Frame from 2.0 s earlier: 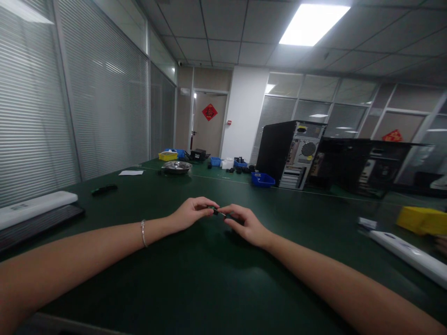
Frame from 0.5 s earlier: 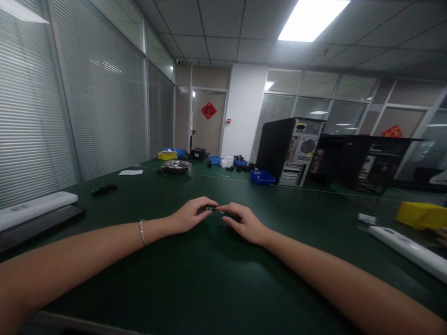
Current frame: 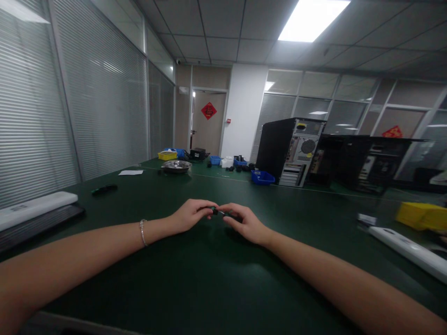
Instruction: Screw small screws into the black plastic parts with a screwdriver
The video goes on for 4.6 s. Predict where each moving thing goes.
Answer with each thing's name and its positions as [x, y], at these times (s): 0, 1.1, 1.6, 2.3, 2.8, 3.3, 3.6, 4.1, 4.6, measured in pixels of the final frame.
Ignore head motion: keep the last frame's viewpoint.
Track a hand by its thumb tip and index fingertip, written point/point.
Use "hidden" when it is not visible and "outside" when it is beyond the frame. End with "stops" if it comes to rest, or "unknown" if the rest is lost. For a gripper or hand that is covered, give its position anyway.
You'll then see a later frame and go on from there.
small black plastic part: [213, 211] [209, 224] [210, 216] [217, 216] [219, 211] [147, 173] [142, 173] [192, 187] [215, 207]
tiny green circuit board: hidden [216, 233] [218, 231] [221, 215] hidden hidden hidden hidden hidden
left hand: [212, 212]/[220, 209] [209, 242]/[214, 223] [210, 224]/[216, 211] [219, 228]/[224, 212] [220, 211]/[225, 212] [150, 171]/[153, 173] [141, 171]/[146, 175] [192, 184]/[195, 185] [216, 212]/[221, 205]
right hand: [226, 220]/[217, 209] [223, 228]/[222, 220] [220, 240]/[219, 224] [223, 221]/[225, 212] [224, 222]/[222, 215] [231, 224]/[225, 220] [230, 224]/[224, 220] [229, 218]/[226, 211] [228, 215]/[220, 203]

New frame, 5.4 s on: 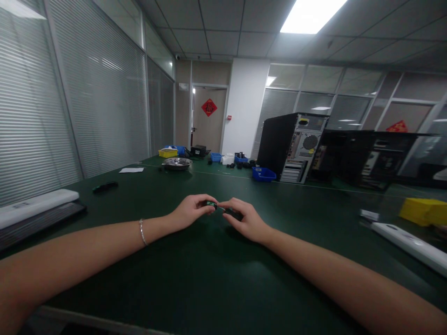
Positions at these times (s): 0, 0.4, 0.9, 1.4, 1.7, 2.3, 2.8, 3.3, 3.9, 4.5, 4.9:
small black plastic part: [212, 205] [213, 206] [214, 208] [209, 200] [204, 197] [212, 203] [213, 204] [213, 205] [213, 210] [216, 218] [214, 221]
left hand: [215, 208]/[219, 204] [215, 207]/[220, 204] [216, 210]/[220, 207] [216, 205]/[217, 201] [212, 202]/[211, 195] [213, 208]/[218, 201] [214, 207]/[219, 201] [214, 207]/[219, 201] [214, 209]/[221, 208] [220, 222]/[222, 214] [221, 234]/[218, 220]
right hand: [226, 216]/[218, 205] [226, 216]/[218, 204] [227, 218]/[218, 208] [226, 218]/[218, 207] [226, 217]/[218, 206] [226, 217]/[218, 206] [227, 215]/[219, 205] [227, 216]/[220, 206] [229, 210]/[223, 201] [230, 209]/[225, 204] [225, 224]/[228, 214]

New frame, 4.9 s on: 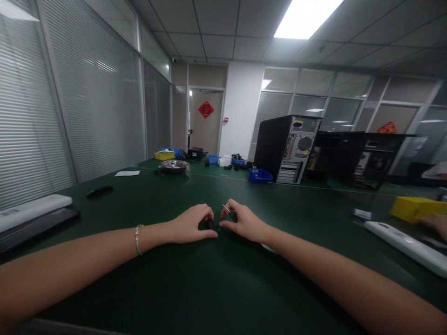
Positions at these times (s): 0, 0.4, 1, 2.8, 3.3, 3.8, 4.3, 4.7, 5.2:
small black plastic part: [210, 223] [210, 214] [213, 217] [136, 170] [167, 184] [211, 204] [209, 207] stops
tiny green circuit board: [220, 227] [220, 226] [217, 216] hidden hidden hidden hidden hidden hidden
left hand: [217, 236]/[214, 223] [212, 225]/[215, 210] [218, 230]/[219, 214] [138, 174]/[139, 172] [169, 177]/[170, 176] [210, 205]/[214, 203] [211, 212]/[215, 207] stops
right hand: [222, 226]/[224, 216] [221, 234]/[222, 221] [219, 223]/[223, 214] [224, 215]/[224, 214] [224, 218]/[223, 215] [225, 217]/[222, 207] [225, 221]/[218, 210] stops

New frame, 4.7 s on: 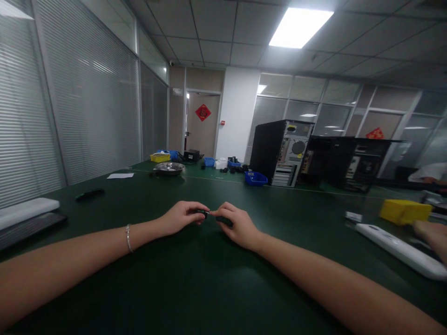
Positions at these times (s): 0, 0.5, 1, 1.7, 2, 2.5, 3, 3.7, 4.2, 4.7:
small black plastic part: [203, 213] [204, 213] [203, 212] [204, 212] [198, 207] [196, 210] [198, 215] [200, 223] [201, 214] [203, 215]
left hand: [204, 217]/[211, 212] [204, 214]/[210, 212] [203, 211]/[208, 208] [206, 213]/[211, 209] [201, 208]/[206, 203] [202, 217]/[202, 207] [202, 222]/[209, 210] [203, 228]/[208, 215] [201, 216]/[208, 213] [202, 214]/[209, 215]

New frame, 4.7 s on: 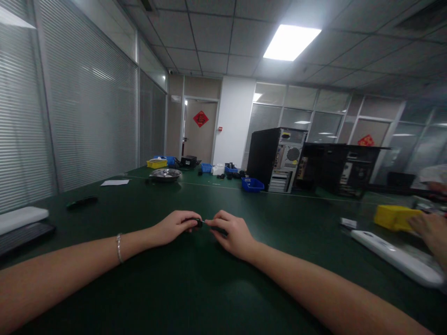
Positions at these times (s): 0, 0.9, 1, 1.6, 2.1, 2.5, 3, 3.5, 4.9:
small dark-handled screwdriver: [216, 228] [221, 221] [222, 220] [220, 223] [220, 225] [216, 234] [221, 223] [216, 227] [232, 212]
small black plastic part: [198, 223] [198, 227] [203, 238] [204, 242] [202, 239] [203, 239] [205, 229] [204, 227] [134, 183]
tiny green circuit board: hidden hidden hidden hidden [209, 244] [209, 241] [209, 226] [207, 227] hidden
left hand: [198, 222]/[204, 223] [200, 222]/[206, 229] [204, 233]/[209, 242] [205, 241]/[216, 239] [204, 257]/[206, 236] [203, 251]/[205, 237] [205, 242]/[212, 225] [205, 241]/[210, 225] [137, 180]/[139, 182]
right hand: [215, 231]/[207, 223] [218, 226]/[212, 217] [219, 225]/[213, 216] [218, 227]/[212, 218] [215, 236]/[215, 227] [211, 250]/[211, 239] [211, 234]/[211, 223] [210, 235]/[209, 224] [229, 219]/[226, 216]

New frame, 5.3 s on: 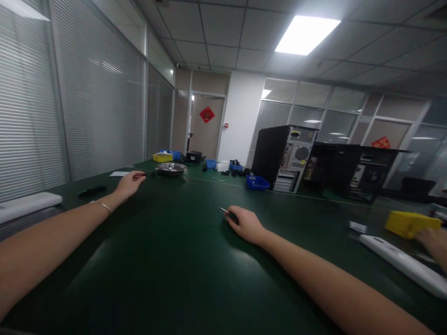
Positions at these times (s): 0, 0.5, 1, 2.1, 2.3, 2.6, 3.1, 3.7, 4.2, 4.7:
small dark-handled screwdriver: [230, 215] [230, 216] [222, 221] [223, 221] [223, 222] [223, 220] [225, 217] [221, 222] stops
small black plastic part: [143, 174] [168, 189] [205, 210] [206, 214] [207, 215] [207, 212] [207, 210] [200, 208] [203, 213] [206, 216]
left hand: [148, 180]/[146, 177] [171, 193]/[172, 190] [205, 208]/[208, 210] [207, 217]/[210, 213] [208, 217]/[211, 212] [210, 215]/[213, 211] [208, 212]/[206, 209] [206, 214]/[207, 204] [204, 218]/[212, 211] [205, 218]/[212, 212]
right hand: [229, 221]/[226, 218] [229, 221]/[225, 218] [218, 228]/[210, 215] [219, 225]/[211, 210] [219, 224]/[211, 210] [219, 223]/[211, 211] [222, 221]/[214, 209] [218, 227]/[210, 215] [220, 223]/[213, 210] [219, 226]/[212, 217]

